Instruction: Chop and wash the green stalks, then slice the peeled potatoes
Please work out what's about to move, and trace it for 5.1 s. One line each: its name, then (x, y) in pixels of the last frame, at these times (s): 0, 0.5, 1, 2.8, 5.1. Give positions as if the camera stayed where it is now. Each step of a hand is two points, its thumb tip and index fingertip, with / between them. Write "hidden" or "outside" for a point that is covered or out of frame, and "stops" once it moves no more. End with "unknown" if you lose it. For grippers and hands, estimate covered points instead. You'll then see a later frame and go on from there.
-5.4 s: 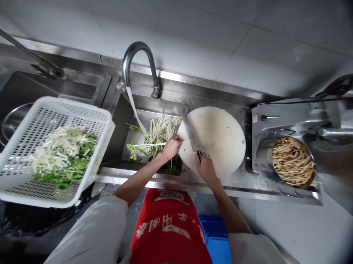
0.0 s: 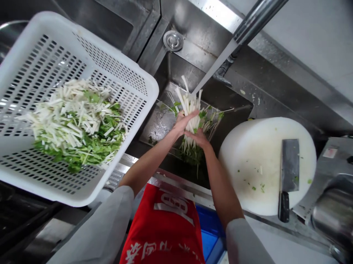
bunch of leafy green stalks: (191, 123) (194, 125) (186, 128) (196, 123) (191, 125)
left hand: (197, 109)/(195, 108) (181, 108)/(178, 112) (192, 120)/(191, 119) (199, 138)/(199, 128) (179, 103)/(179, 112)
right hand: (183, 133)/(184, 124) (187, 120)/(185, 121) (183, 125)/(180, 130) (224, 99)/(209, 111) (184, 128)/(186, 128)

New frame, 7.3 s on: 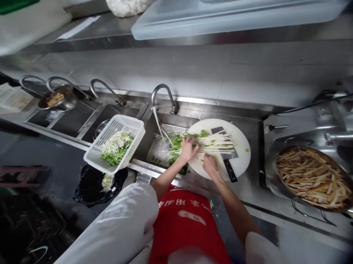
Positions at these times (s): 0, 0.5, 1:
bunch of leafy green stalks: (200, 144) (180, 141) (180, 141)
left hand: (199, 144)/(199, 142) (135, 152)/(139, 157) (143, 136)/(148, 134)
right hand: (206, 163)/(204, 158) (148, 161)/(147, 157) unknown

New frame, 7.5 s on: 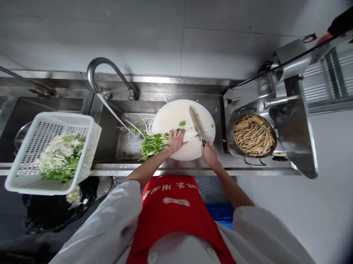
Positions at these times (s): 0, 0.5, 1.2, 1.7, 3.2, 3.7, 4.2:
black-handled steel cleaver: (196, 125) (192, 125) (185, 125) (180, 128) (170, 137) (168, 134) hidden
left hand: (187, 142)/(184, 130) (186, 141)/(181, 131) (179, 145)/(173, 131) (172, 148)/(168, 133) (165, 149)/(161, 137) (169, 148)/(163, 138) (169, 146)/(166, 138)

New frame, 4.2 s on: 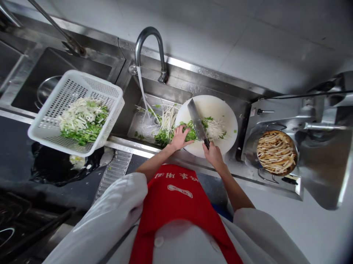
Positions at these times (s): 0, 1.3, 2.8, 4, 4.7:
black-handled steel cleaver: hidden (189, 126) (224, 137) (228, 144) (75, 111)
bunch of leafy green stalks: (193, 131) (204, 131) (211, 131) (232, 127) (67, 127)
left hand: (190, 139)/(188, 130) (182, 134)/(180, 126) (212, 126)/(207, 116) (239, 139)/(237, 127) (61, 115)/(64, 115)

